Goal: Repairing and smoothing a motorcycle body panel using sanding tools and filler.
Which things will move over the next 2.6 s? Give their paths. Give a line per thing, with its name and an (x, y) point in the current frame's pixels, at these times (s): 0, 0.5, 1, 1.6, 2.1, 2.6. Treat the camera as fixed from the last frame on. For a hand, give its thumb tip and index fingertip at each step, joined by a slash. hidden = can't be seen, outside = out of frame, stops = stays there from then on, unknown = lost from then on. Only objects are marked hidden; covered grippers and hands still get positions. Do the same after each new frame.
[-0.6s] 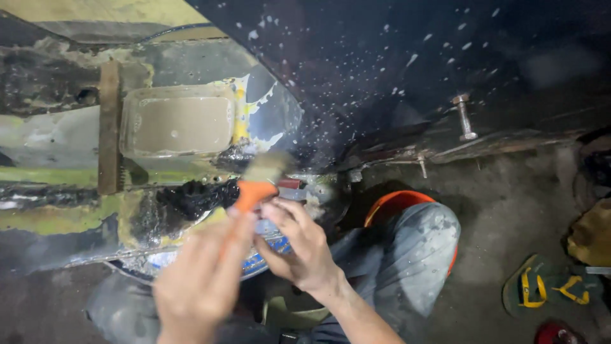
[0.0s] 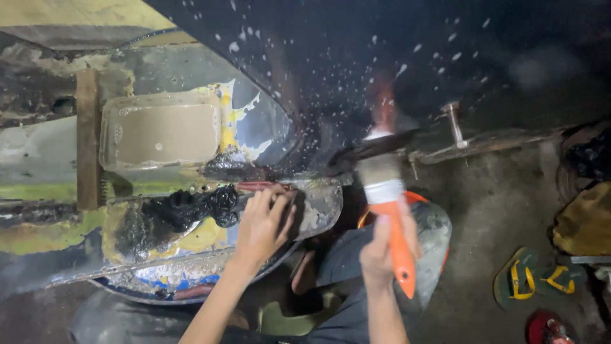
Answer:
orange-handled paintbrush: (391, 218) (381, 216) (368, 212) (370, 213) (352, 215) (353, 216)
right hand: (382, 208)/(395, 198) (377, 196)/(376, 193) (367, 208)/(356, 207) (369, 207)/(367, 197) (345, 208)/(344, 200) (347, 210)/(345, 205)

